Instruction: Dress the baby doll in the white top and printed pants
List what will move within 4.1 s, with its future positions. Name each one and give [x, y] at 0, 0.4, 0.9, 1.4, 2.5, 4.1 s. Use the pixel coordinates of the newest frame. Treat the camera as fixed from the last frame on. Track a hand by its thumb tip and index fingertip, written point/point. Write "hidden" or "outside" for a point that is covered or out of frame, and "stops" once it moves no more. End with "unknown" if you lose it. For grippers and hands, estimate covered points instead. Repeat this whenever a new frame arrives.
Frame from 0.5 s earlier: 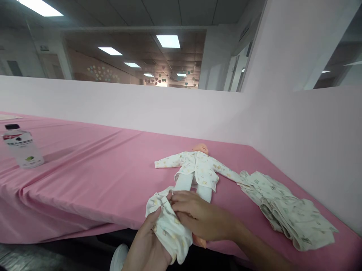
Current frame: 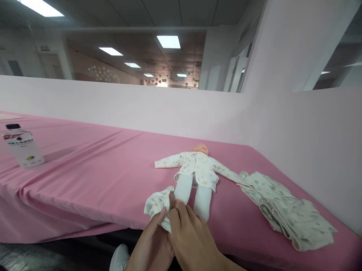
white printed baby pants: [161, 209] [163, 209] [172, 202] [177, 189] [177, 190] [172, 195]
left hand: [167, 206]/[179, 194] [172, 209]/[178, 207] [176, 221]/[172, 200] [174, 214]/[164, 197] [172, 192]/[161, 183] [152, 195]/[149, 190]
right hand: [174, 222]/[170, 217] [178, 221]/[173, 217] [185, 195]/[183, 193] [183, 169]/[184, 170] unknown

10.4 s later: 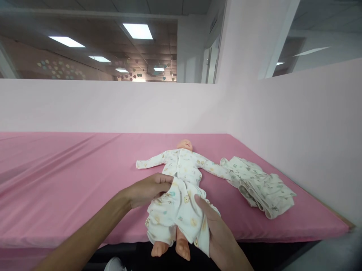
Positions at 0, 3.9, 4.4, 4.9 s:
white printed baby pants: [178, 212] [191, 221] [195, 222] [200, 218]
left hand: [176, 190]/[173, 197] [208, 234]/[214, 234] [199, 226]/[211, 228] [195, 215]/[203, 213]
right hand: [196, 191]/[181, 194] [217, 218]/[206, 217] [212, 215]/[208, 221] [203, 238]/[200, 222]

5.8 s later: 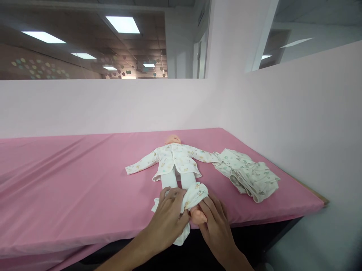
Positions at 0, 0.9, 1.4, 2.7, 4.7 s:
baby doll in white top: [176, 163] [174, 160] [174, 160] [174, 160] [173, 156]
white printed baby pants: [189, 202] [181, 204] [180, 197] [181, 190] [181, 190]
left hand: [184, 207]/[190, 194] [166, 179]/[164, 186] [166, 173]/[161, 180] [158, 152]/[161, 152] [163, 145]/[165, 145]
right hand: [200, 214]/[195, 200] [171, 185]/[172, 186] [185, 168]/[188, 173] [192, 142]/[191, 144] [192, 155]/[191, 154]

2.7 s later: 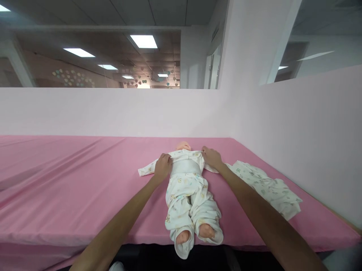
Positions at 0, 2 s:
left hand: [169, 159]/[171, 160] [174, 152]/[176, 153]
right hand: [203, 152]/[202, 154] [202, 165]/[201, 164]

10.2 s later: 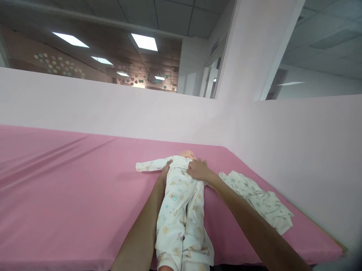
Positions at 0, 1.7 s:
white printed baby pants: [183, 212] [181, 219]
left hand: [175, 159]/[179, 160] [164, 184]/[166, 180]
right hand: [190, 170]/[193, 174] [206, 192]/[206, 194]

